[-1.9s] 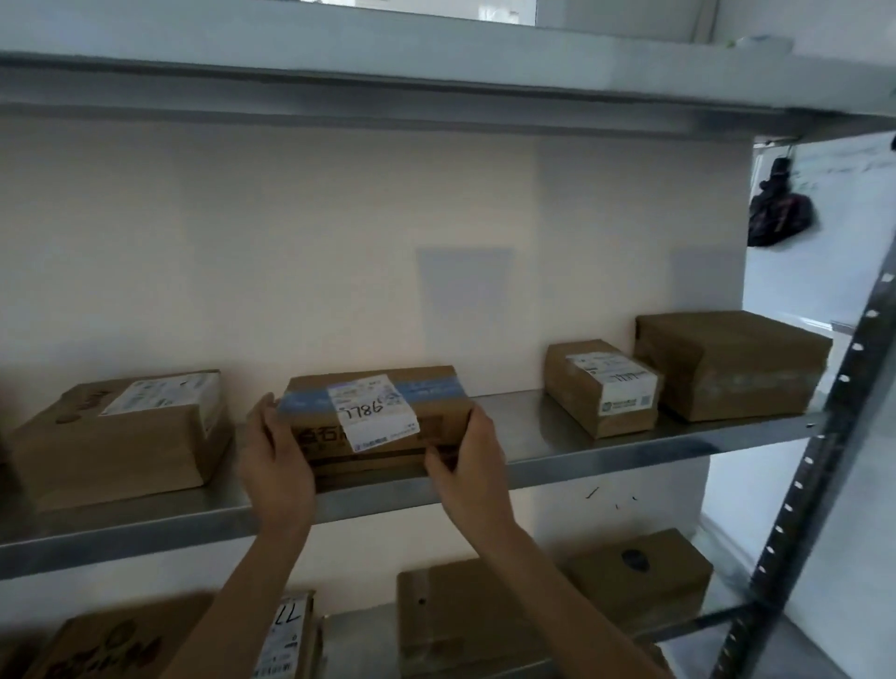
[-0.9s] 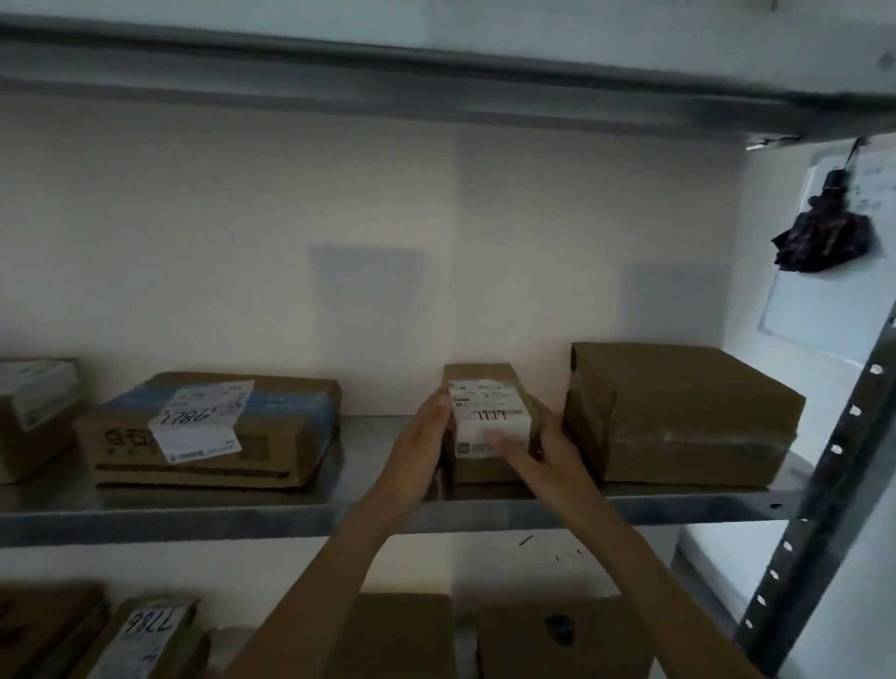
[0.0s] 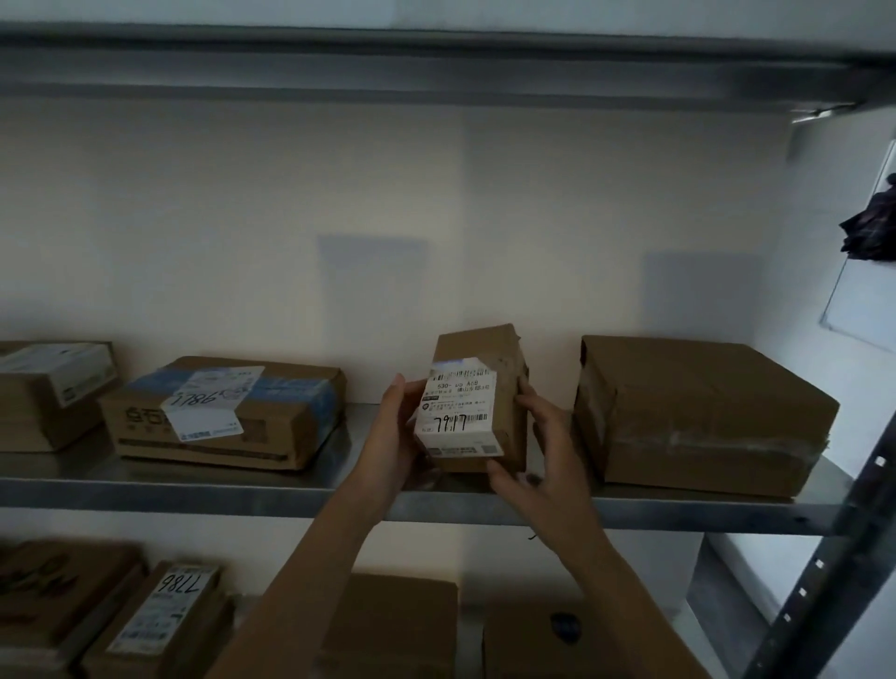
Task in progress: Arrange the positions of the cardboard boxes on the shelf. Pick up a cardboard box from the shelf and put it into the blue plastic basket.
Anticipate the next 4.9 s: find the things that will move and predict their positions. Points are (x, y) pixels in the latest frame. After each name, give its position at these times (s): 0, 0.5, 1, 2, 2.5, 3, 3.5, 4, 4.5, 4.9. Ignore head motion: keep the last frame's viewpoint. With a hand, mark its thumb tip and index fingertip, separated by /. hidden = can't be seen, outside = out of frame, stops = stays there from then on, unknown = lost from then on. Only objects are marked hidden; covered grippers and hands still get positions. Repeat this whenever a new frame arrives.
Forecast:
small narrow cardboard box with white label: (473, 399) (495, 397) (416, 419) (427, 422) (427, 422) (427, 422) (427, 422) (427, 422) (427, 422) hidden
large cardboard box with white handwritten note: (704, 414) (704, 414) (704, 414) (701, 415) (716, 371) (738, 369) (695, 343) (764, 347) outside outside
left hand: (401, 379)/(446, 387) (443, 376)/(449, 360) (404, 394)/(404, 392) (646, 390)/(615, 385) (553, 328)/(581, 340) (654, 311)/(619, 277) (632, 335)/(587, 300) (669, 335)/(623, 294) outside/(814, 348) outside
right hand: (484, 466)/(512, 389) (520, 438)/(541, 392) (428, 467)/(450, 416) (782, 414)/(783, 393) (864, 383)/(787, 350) (789, 397)/(803, 371) (780, 400)/(729, 394) (854, 413)/(767, 374) outside outside

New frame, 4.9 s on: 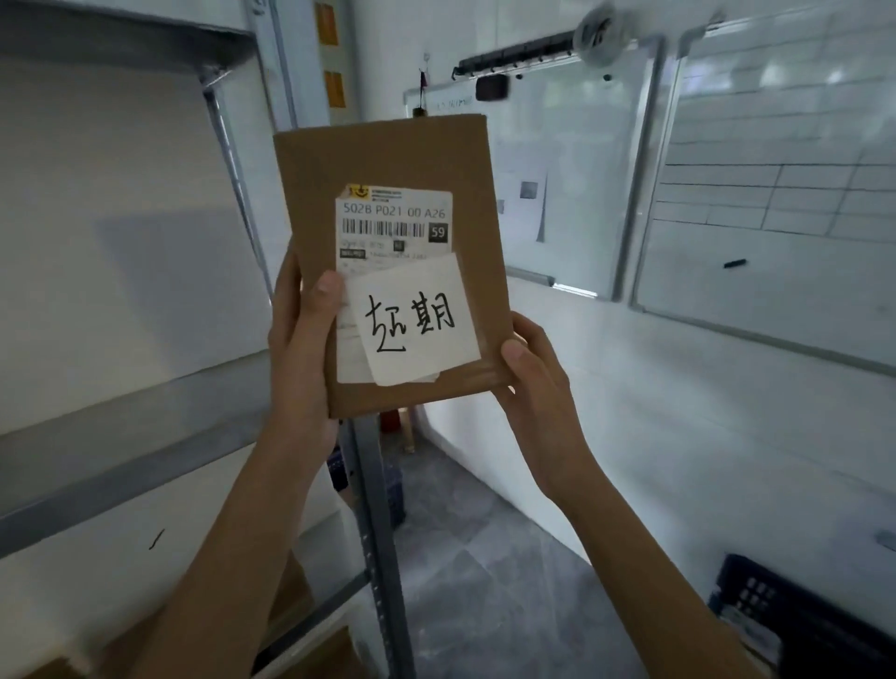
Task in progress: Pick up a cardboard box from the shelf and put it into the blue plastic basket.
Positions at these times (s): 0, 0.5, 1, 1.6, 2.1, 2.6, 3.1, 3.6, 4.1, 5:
large cardboard box with white handwritten note: (395, 266) outside outside outside outside outside (895, 606) hidden hidden hidden
left hand: (339, 279)/(325, 242) (749, 343)/(719, 314) outside (865, 641)/(852, 632) outside/(783, 663) outside/(774, 656) (768, 494)/(754, 470) (592, 297)/(578, 253) (321, 390)/(234, 290) unknown
right hand: (499, 345)/(487, 318) outside/(869, 389) outside outside outside outside (786, 490)/(772, 479) (643, 288)/(619, 258) (372, 343)/(340, 275) unknown

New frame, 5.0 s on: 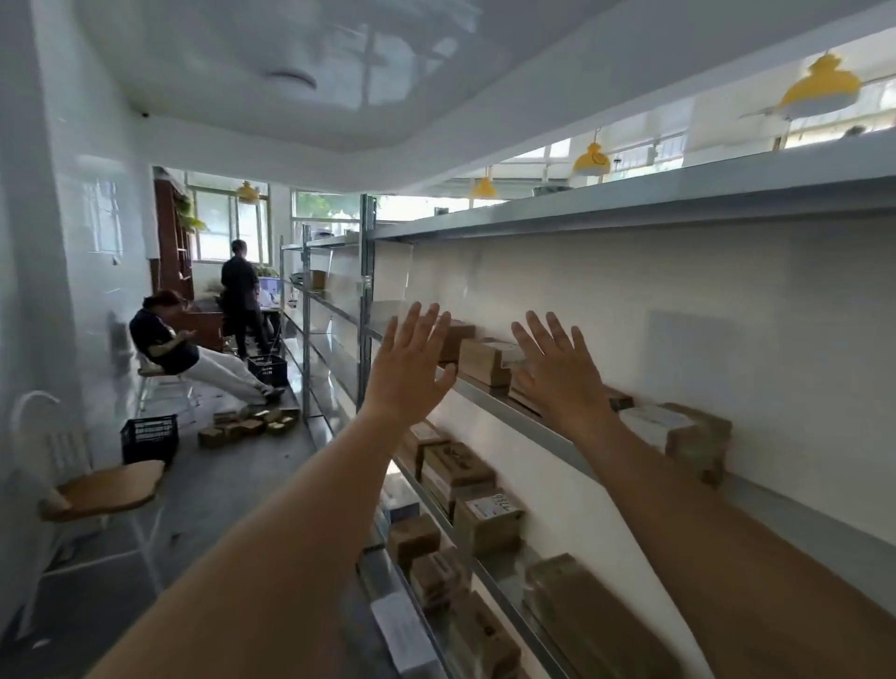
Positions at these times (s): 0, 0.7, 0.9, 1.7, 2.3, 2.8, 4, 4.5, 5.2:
cardboard box with pale blue handwritten note: (391, 415) (391, 415) (391, 415) (391, 415) (391, 415) (392, 414) (387, 392) (385, 391) (391, 404)
left hand: (455, 363)/(444, 311) (373, 337)/(366, 306) (363, 352)/(357, 324) (366, 370)/(366, 353) (387, 389)/(390, 381) (385, 404)/(385, 405) (383, 374)/(396, 377) (387, 377)/(395, 383) (396, 386)/(406, 391)
right hand: (514, 360)/(515, 321) (396, 340)/(396, 316) (383, 362)/(383, 343) (384, 376)/(392, 367) (400, 394)/(413, 394) (394, 408)/(414, 414) (387, 390)/(391, 407) (385, 385)/(395, 392) (390, 397)/(398, 404)

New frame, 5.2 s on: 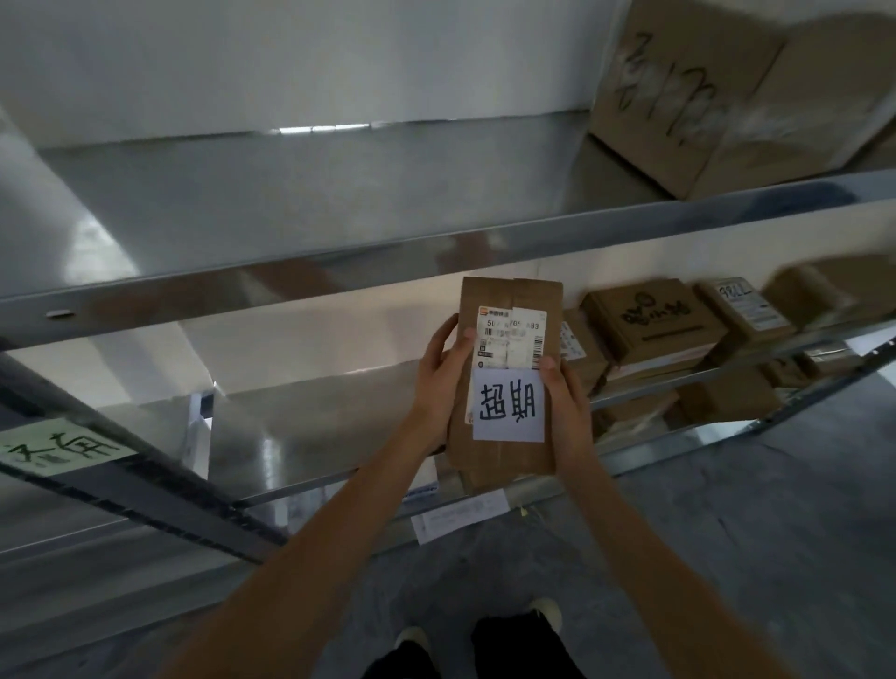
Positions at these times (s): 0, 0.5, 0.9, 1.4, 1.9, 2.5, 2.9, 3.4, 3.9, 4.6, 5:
cardboard box with pale blue handwritten note: (505, 375) (694, 357) outside outside outside outside outside outside outside outside outside
left hand: (471, 337)/(464, 323) (686, 304)/(683, 305) (889, 329)/(894, 326) outside outside outside outside outside outside outside outside
right hand: (540, 365)/(537, 356) (742, 353)/(729, 349) outside outside outside outside outside outside outside outside outside

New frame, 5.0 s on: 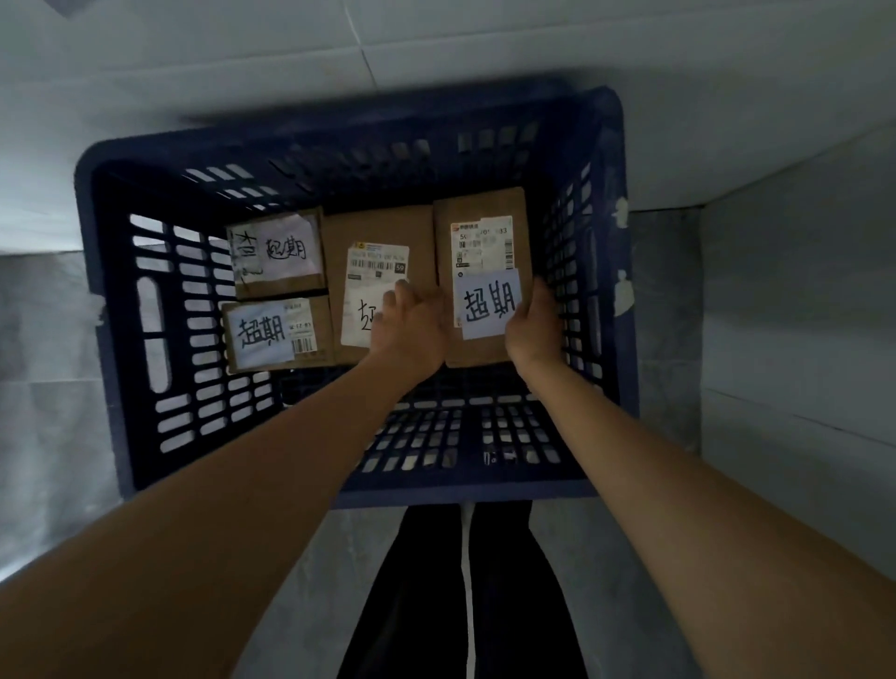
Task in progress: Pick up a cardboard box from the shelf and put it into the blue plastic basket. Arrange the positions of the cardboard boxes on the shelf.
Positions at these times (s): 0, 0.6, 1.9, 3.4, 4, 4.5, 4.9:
left hand: (436, 323)/(434, 299) (427, 326)/(419, 266) unknown
right hand: (526, 307)/(531, 276) (490, 259)/(507, 234) unknown

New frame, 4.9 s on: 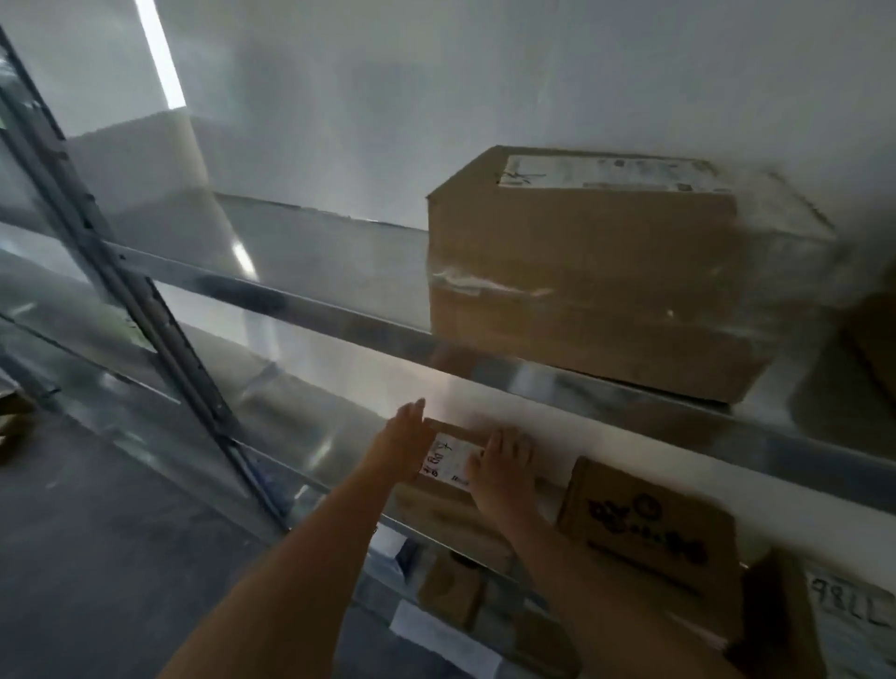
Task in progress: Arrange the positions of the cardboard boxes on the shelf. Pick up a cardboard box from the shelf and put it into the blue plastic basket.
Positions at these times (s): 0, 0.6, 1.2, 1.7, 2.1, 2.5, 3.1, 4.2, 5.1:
small cardboard box with handwriting on shipping label: (459, 483) (459, 476) (428, 461) (402, 462) (391, 459) stops
cardboard box with black printed logo: (655, 553) (655, 553) (655, 553) (655, 553) (638, 547) (613, 542) (587, 527) (577, 547) outside
left hand: (431, 424)/(422, 402) (379, 447)/(392, 419) (350, 411)/(370, 410) (340, 423)/(345, 405) (547, 488)/(547, 473) (532, 484)/(548, 488) (523, 441)/(535, 452) (520, 473)/(534, 457) outside
right hand: (471, 459)/(497, 439) (477, 503)/(477, 490) (445, 451)/(466, 453) (430, 465)/(460, 457) (708, 555)/(745, 565) (717, 559)/(708, 567) (703, 537)/(709, 519) (652, 566)/(624, 542) outside

